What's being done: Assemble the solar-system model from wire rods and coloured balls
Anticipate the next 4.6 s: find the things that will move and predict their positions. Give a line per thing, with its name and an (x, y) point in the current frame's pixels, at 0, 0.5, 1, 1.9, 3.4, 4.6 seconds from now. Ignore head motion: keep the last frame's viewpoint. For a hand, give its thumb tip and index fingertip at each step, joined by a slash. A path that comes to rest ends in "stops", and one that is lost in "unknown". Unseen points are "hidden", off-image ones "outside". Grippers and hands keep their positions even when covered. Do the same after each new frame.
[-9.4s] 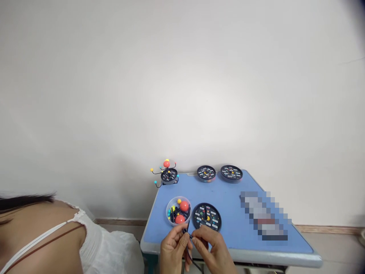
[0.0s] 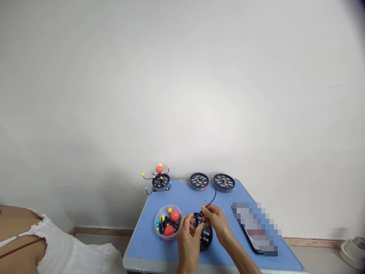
curved black rod: (213, 200) (210, 199) (211, 195) (212, 207) (208, 211) (208, 211)
left hand: (201, 219)/(195, 213) (197, 213)/(200, 215) (195, 215)/(200, 217) (193, 230)/(196, 225) (162, 237)/(166, 230) (161, 240)/(165, 231)
right hand: (199, 203)/(203, 214) (198, 204)/(202, 214) (204, 214)/(196, 213) (204, 223)/(199, 230) (168, 211)/(171, 211) (164, 210)/(168, 207)

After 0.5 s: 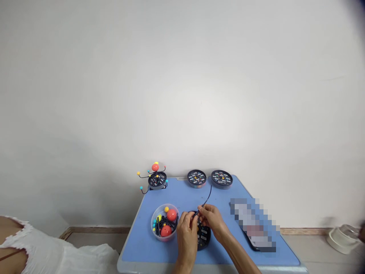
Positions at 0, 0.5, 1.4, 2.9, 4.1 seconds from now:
curved black rod: (208, 198) (208, 193) (210, 205) (206, 210) (206, 210)
left hand: (194, 213)/(198, 214) (193, 215)/(198, 216) (190, 229)/(194, 224) (158, 240)/(163, 231) (156, 243)/(161, 233)
right hand: (195, 204)/(200, 213) (202, 213)/(193, 213) (201, 222)/(196, 229) (164, 211)/(168, 211) (160, 210)/(164, 207)

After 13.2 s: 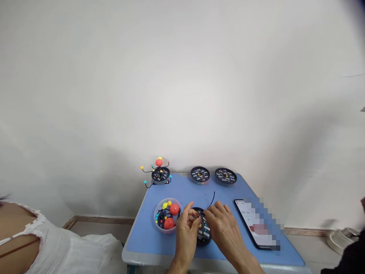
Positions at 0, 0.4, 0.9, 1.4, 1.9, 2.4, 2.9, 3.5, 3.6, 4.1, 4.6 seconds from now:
curved black rod: (206, 221) (200, 210) (230, 229) (227, 220) (222, 221) (216, 222) stops
curved black rod: hidden hidden hidden hidden hidden hidden hidden hidden hidden (172, 220) (188, 208)
left hand: (201, 215)/(196, 204) (197, 212)/(202, 210) (194, 222)/(202, 222) (196, 226)/(203, 223) (161, 222)/(167, 221) (158, 223)/(164, 222) (159, 225)/(165, 226) (159, 227)/(165, 229) (158, 227)/(164, 230) (159, 225)/(164, 226) (170, 224)/(179, 228)
right hand: (207, 213)/(206, 222) (207, 214)/(204, 221) (208, 219)/(203, 225) (210, 220)/(204, 226) (198, 208)/(198, 216) (174, 212)/(172, 212) (176, 211)/(173, 211) (166, 218)/(169, 214) (166, 218)/(168, 213) (172, 200)/(172, 201) (184, 203)/(183, 204)

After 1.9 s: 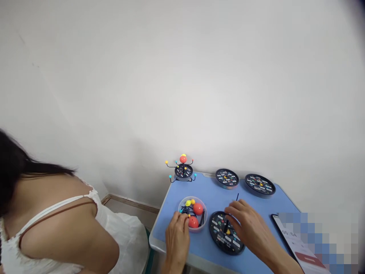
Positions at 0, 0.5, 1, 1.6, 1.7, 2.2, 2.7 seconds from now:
curved black rod: (258, 234) (250, 233) stops
curved black rod: hidden hidden hidden hidden hidden (196, 218) (219, 210)
left hand: (186, 217)/(191, 217) (182, 217)/(187, 217) (183, 219)/(188, 222) (183, 221)/(188, 224) (182, 221)/(188, 225) (183, 219)/(187, 221) (194, 221)/(204, 228)
right hand: (227, 212)/(226, 221) (198, 209)/(196, 210) (200, 210)/(197, 209) (189, 214)/(192, 210) (189, 214)/(191, 209) (197, 198)/(196, 198) (214, 204)/(212, 204)

